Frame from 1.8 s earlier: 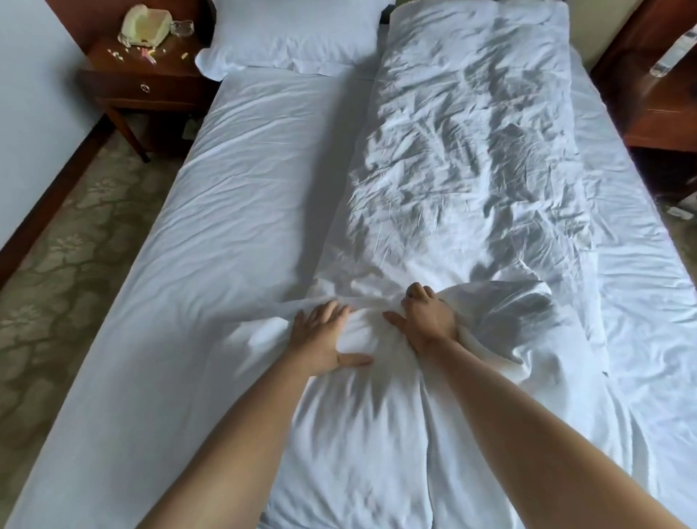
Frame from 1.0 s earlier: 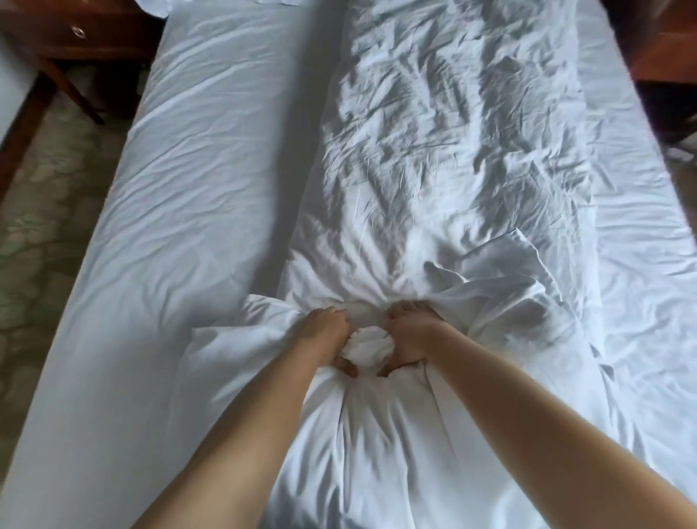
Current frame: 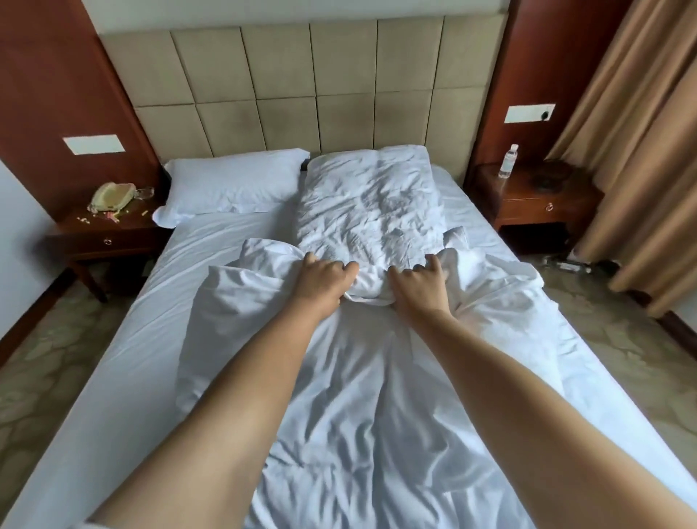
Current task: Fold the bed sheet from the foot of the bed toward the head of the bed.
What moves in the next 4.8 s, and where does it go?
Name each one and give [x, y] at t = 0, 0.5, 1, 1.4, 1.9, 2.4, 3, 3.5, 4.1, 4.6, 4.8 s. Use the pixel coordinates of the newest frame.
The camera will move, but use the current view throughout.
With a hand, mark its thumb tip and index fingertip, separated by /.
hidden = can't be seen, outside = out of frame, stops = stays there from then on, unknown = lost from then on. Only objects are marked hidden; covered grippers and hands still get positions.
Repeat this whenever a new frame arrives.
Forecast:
white duvet: [372, 294] [376, 277] [372, 300] [373, 287] [373, 321] [362, 321] [366, 325] [377, 317] [400, 393] [401, 409] [383, 395]
left hand: [327, 287]/[347, 272] [348, 268]/[363, 248] [360, 317]/[362, 316] [346, 322]/[352, 315] [307, 434]/[319, 402] [245, 492]/[241, 455] [255, 452]/[244, 456] [251, 437]/[245, 443] outside outside outside
right hand: [410, 316]/[406, 306] [396, 265]/[393, 250] [389, 316]/[392, 318] [386, 321]/[383, 305] [395, 453]/[397, 415] [290, 519]/[283, 450] [312, 492]/[307, 439] [327, 463]/[319, 442] outside outside outside

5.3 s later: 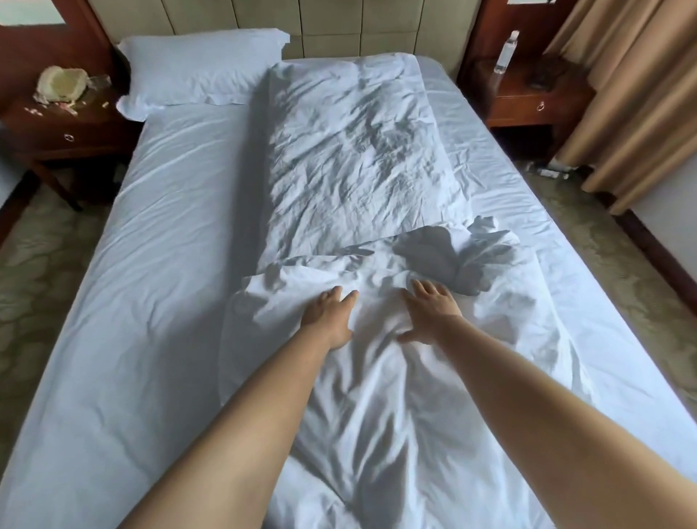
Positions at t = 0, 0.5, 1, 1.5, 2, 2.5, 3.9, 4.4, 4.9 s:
white duvet: [376, 262] [375, 243] [374, 264] [372, 266] [373, 288] [370, 244] [351, 251] [344, 258] [365, 254]
left hand: [352, 329]/[354, 287] [337, 256]/[338, 249] [365, 285]/[357, 283] [354, 275]/[346, 275] [355, 281]/[341, 290] [359, 228]/[349, 229] [423, 271]/[406, 251] [407, 286]/[400, 265] [440, 388]/[425, 361]
right hand: [396, 336]/[401, 284] [387, 258]/[401, 239] [384, 289]/[396, 275] [381, 275]/[398, 269] [374, 283]/[392, 293] [381, 229]/[397, 237] [448, 282]/[449, 257] [433, 283]/[440, 259] [483, 391]/[476, 358]

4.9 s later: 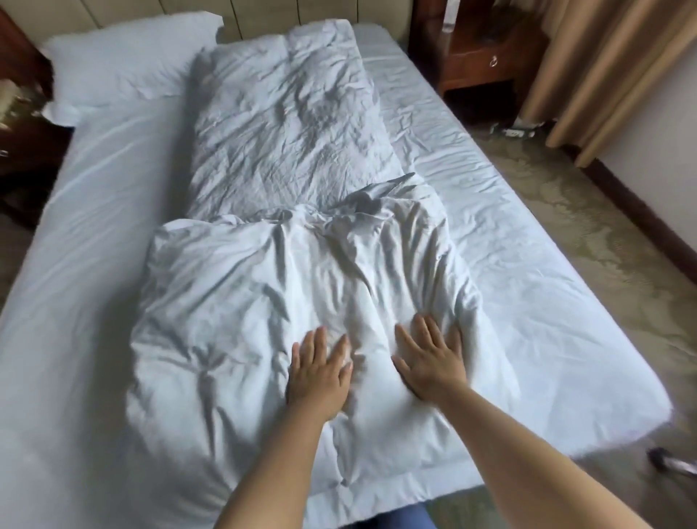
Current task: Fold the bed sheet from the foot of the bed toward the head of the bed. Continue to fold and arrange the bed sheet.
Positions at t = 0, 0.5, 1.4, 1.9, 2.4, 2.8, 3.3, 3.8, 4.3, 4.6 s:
white duvet: [305, 235] [279, 212] stops
left hand: [351, 356]/[343, 331] [369, 352]/[368, 313] [514, 195]/[497, 177] [625, 126]/[598, 117] [685, 47]/[649, 35] [594, 5]/outside [488, 2]/outside outside outside/[349, 1] [344, 14]/[333, 19]
right hand: [394, 353]/[398, 322] [430, 356]/[434, 303] [582, 171]/[563, 132] [676, 106]/[652, 74] outside outside outside outside outside outside

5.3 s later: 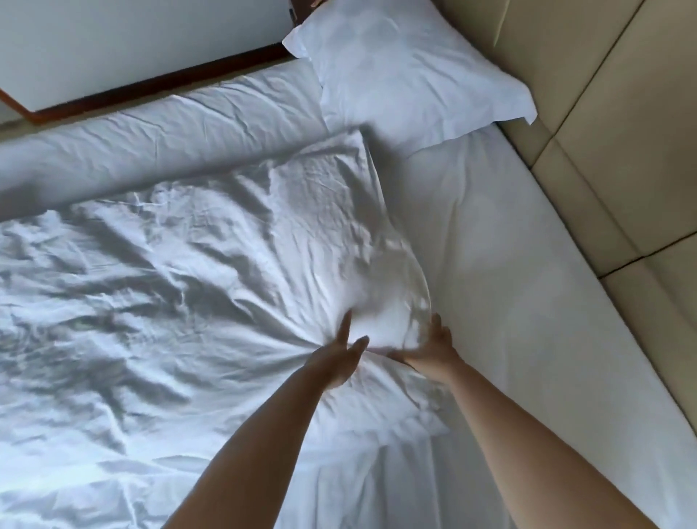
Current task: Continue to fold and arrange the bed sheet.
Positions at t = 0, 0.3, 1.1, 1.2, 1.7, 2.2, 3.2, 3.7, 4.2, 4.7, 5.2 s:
white duvet: [163, 322] [178, 320] [7, 383] outside outside outside outside outside outside outside outside
left hand: [364, 336]/[348, 308] [368, 337]/[349, 313] [146, 334]/[185, 335] [67, 352]/[119, 351] [22, 473]/outside [88, 363]/[71, 302] outside outside outside outside outside
right hand: [378, 352]/[432, 312] [378, 353]/[435, 330] [210, 395]/[214, 317] [132, 441]/[132, 363] outside [102, 351]/[168, 346] outside outside outside outside outside

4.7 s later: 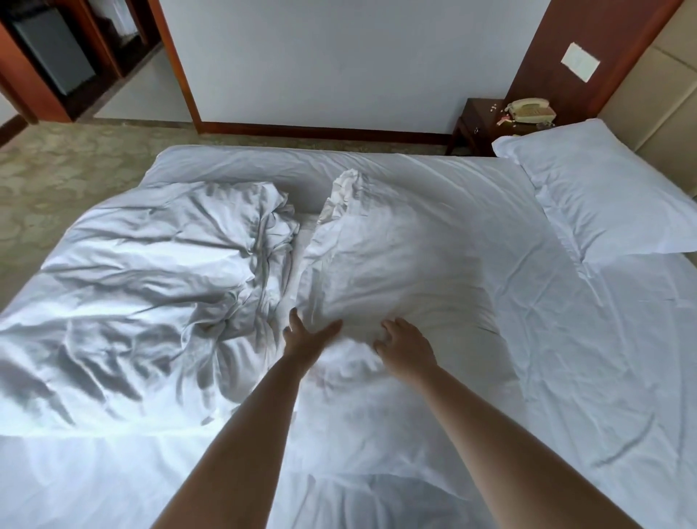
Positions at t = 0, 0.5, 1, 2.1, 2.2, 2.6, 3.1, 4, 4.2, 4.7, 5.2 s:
left hand: [343, 322]/[296, 314] [320, 278]/[327, 273] [321, 343]/[295, 347] [337, 416]/[328, 369] [332, 439]/[320, 387] [190, 528]/[183, 450] outside outside outside outside [32, 204]/[67, 193]
right hand: [378, 339]/[383, 318] [376, 298]/[389, 273] [340, 357]/[346, 324] [399, 440]/[401, 361] [399, 463]/[398, 375] outside/[311, 439] outside/[30, 474] outside outside outside [21, 232]/[66, 205]

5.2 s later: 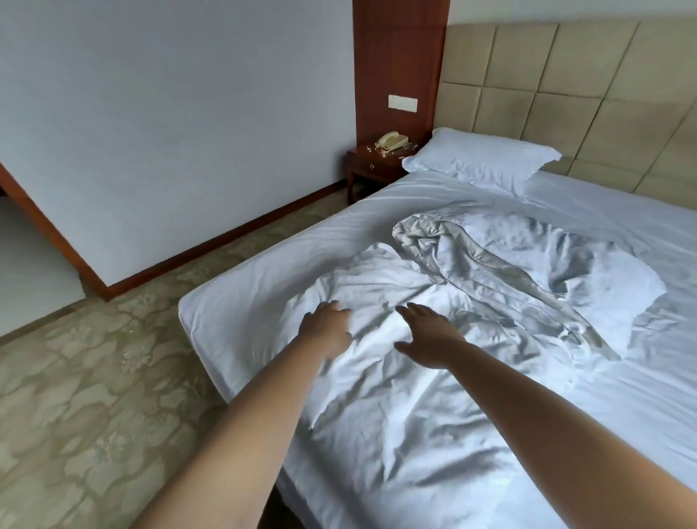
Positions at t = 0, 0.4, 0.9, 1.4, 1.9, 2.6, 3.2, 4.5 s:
white duvet: [463, 322] [463, 322] [463, 322] [463, 322] [479, 303] [472, 319] [474, 323] [470, 310]
left hand: [348, 330]/[349, 309] [344, 269]/[355, 254] [397, 243]/[410, 240] [439, 246]/[462, 226] [464, 267]/[480, 235] [435, 259]/[444, 269] [431, 272]/[460, 262] [435, 258]/[453, 258]
right hand: [393, 340]/[396, 300] [370, 281]/[382, 253] [416, 254]/[430, 238] [464, 268]/[483, 238] [489, 262]/[499, 254] [456, 312]/[485, 299] [476, 305]/[484, 277] [474, 289]/[499, 267]

